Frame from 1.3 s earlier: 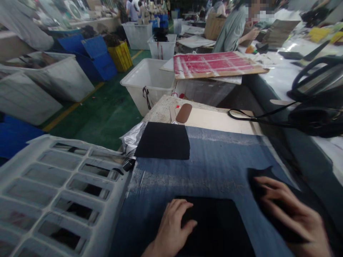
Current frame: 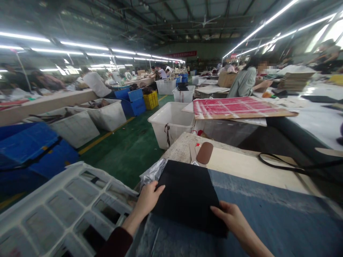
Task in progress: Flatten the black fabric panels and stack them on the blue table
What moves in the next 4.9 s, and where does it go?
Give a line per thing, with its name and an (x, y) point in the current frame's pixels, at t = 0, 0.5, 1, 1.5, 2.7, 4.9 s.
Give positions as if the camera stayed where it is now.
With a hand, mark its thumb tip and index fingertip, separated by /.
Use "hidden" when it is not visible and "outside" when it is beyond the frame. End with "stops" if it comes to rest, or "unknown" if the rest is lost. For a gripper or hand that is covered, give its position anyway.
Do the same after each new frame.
black fabric panel: (188, 201) (186, 190) stops
left hand: (163, 185)/(159, 193) (162, 180)/(160, 185) (161, 182)/(159, 186) (161, 181)/(159, 186) (179, 197)/(182, 193) outside
right hand: (210, 206)/(209, 212) (206, 196)/(212, 205) (208, 198)/(213, 209) (208, 198)/(212, 207) (208, 200)/(211, 206) outside

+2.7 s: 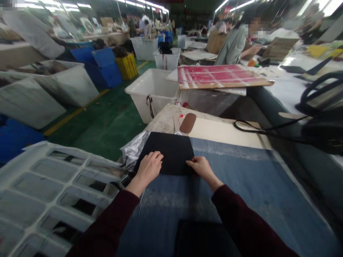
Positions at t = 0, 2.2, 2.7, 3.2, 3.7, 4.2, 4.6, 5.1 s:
black fabric panel: (204, 241) (214, 247) (174, 195) (170, 170) (167, 156) stops
left hand: (161, 162)/(164, 159) outside (153, 187)/(154, 183) unknown
right hand: (188, 161)/(190, 166) outside/(206, 242) (200, 196)/(198, 198) (190, 166)/(192, 173) (186, 159)/(192, 166) stops

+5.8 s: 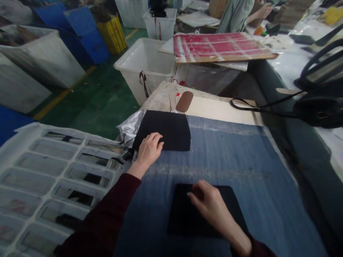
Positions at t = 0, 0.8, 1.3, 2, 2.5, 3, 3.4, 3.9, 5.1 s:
black fabric panel: (203, 211) (203, 215) (210, 215) (222, 215) (176, 181) (163, 132) stops
left hand: (162, 143)/(163, 138) (178, 204)/(185, 197) (191, 211)/(197, 208) (204, 207)/(207, 198) (157, 170)/(160, 171) (143, 131)/(142, 135) (142, 128)/(140, 133) stops
right hand: (191, 190)/(194, 190) (201, 207)/(200, 207) unknown

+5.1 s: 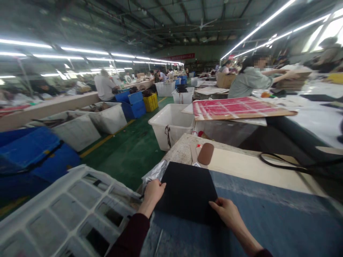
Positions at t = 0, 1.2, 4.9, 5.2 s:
left hand: (164, 184)/(160, 188) (176, 205)/(178, 198) outside outside
right hand: (210, 201)/(214, 210) outside unknown

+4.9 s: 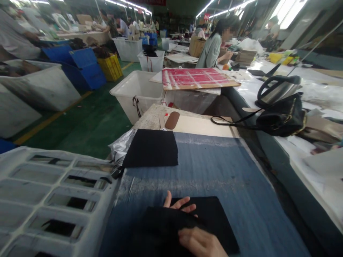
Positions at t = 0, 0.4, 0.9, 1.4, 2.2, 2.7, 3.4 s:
black fabric panel: (169, 232) (159, 244) (166, 233) (154, 178) (152, 148) stops
left hand: (181, 200)/(193, 210) (159, 192)/(180, 197) (141, 223)/(148, 218) (138, 168)/(136, 168) (132, 146)/(129, 150) (132, 145)/(130, 151) (132, 145)/(129, 148)

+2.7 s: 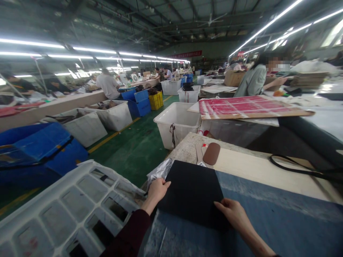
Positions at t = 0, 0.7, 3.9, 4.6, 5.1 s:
black fabric panel: (192, 193) (192, 191) (195, 170) hidden hidden
black fabric panel: hidden hidden (194, 211) (191, 194) (191, 193)
left hand: (169, 182)/(165, 188) (169, 182)/(165, 184) (171, 191)/(167, 195) (166, 185)/(163, 190) (166, 185)/(164, 190)

